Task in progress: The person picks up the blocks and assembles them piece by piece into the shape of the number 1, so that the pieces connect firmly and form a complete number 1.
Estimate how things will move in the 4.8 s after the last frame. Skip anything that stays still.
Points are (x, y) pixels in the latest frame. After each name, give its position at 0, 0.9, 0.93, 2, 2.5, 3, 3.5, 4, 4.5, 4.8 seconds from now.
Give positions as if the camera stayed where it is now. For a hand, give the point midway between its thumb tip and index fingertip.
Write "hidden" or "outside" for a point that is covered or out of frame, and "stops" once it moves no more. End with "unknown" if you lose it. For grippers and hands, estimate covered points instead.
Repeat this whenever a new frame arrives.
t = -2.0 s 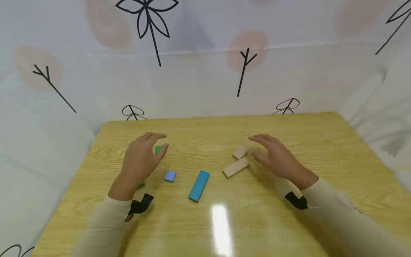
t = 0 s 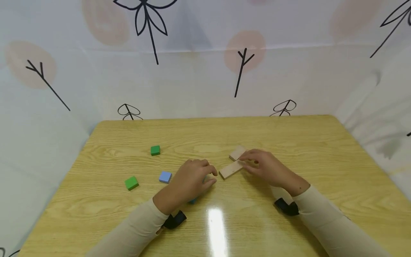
long plain wooden block: (232, 168) (230, 173) (230, 173) (226, 180) stops
right hand: (247, 164) (245, 173) (244, 174) (241, 181) (241, 182) (241, 181) (243, 156) (244, 153) (244, 156) (243, 158)

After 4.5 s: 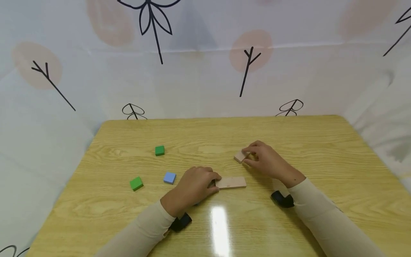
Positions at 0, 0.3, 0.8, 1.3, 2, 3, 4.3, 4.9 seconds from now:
short plain wooden block: (242, 155) (241, 157) (238, 159) (236, 160) (233, 162) (231, 165) (228, 167) (228, 168)
right hand: (249, 157) (248, 160) (244, 162) (243, 164) (240, 166) (238, 169) (236, 170) unknown

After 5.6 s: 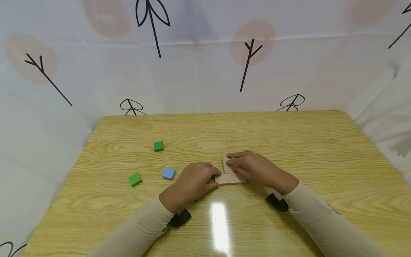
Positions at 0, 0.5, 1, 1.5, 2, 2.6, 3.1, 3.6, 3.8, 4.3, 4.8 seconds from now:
left hand: (226, 182) (226, 182) (227, 178) (221, 173) (215, 173) (213, 175) (213, 175) (213, 173) (213, 173) (213, 172) (215, 175)
right hand: (237, 166) (236, 167) (237, 168) (238, 174) stops

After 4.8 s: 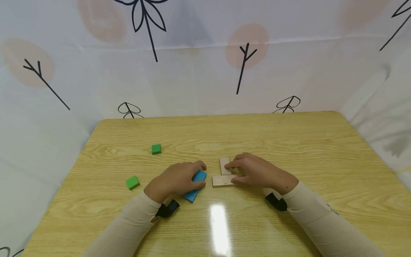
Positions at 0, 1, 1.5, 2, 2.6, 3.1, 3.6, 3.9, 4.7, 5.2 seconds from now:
long blue block: (195, 186) (198, 178) (200, 171) (202, 165) (205, 160) (207, 155) (210, 153) (210, 152) (212, 150) (213, 149)
left hand: (212, 177) (212, 171) (213, 164) (214, 159) (215, 152) (216, 148) (218, 145) (218, 144) stops

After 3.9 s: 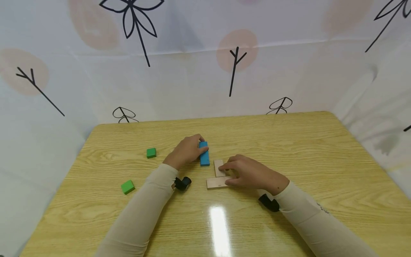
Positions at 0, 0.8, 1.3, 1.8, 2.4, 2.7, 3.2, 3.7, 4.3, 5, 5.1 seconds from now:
long blue block: (204, 153) (206, 151) (207, 151) (209, 150) (212, 149) (213, 149) stops
left hand: (212, 145) (214, 143) (215, 143) (217, 142) (219, 142) (220, 142) (222, 141) (223, 142) (224, 141) (215, 143) (213, 144)

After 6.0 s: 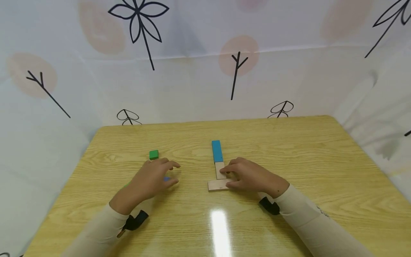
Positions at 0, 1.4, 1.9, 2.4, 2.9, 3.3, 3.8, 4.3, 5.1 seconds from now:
small light blue square block: (165, 181) (163, 182) (166, 175) (174, 167) (181, 157) (187, 154) (192, 151) (197, 148) (203, 143)
left hand: (184, 175) (172, 184) (175, 177) (184, 168) (192, 158) (198, 154) (203, 152) (206, 146) (210, 142)

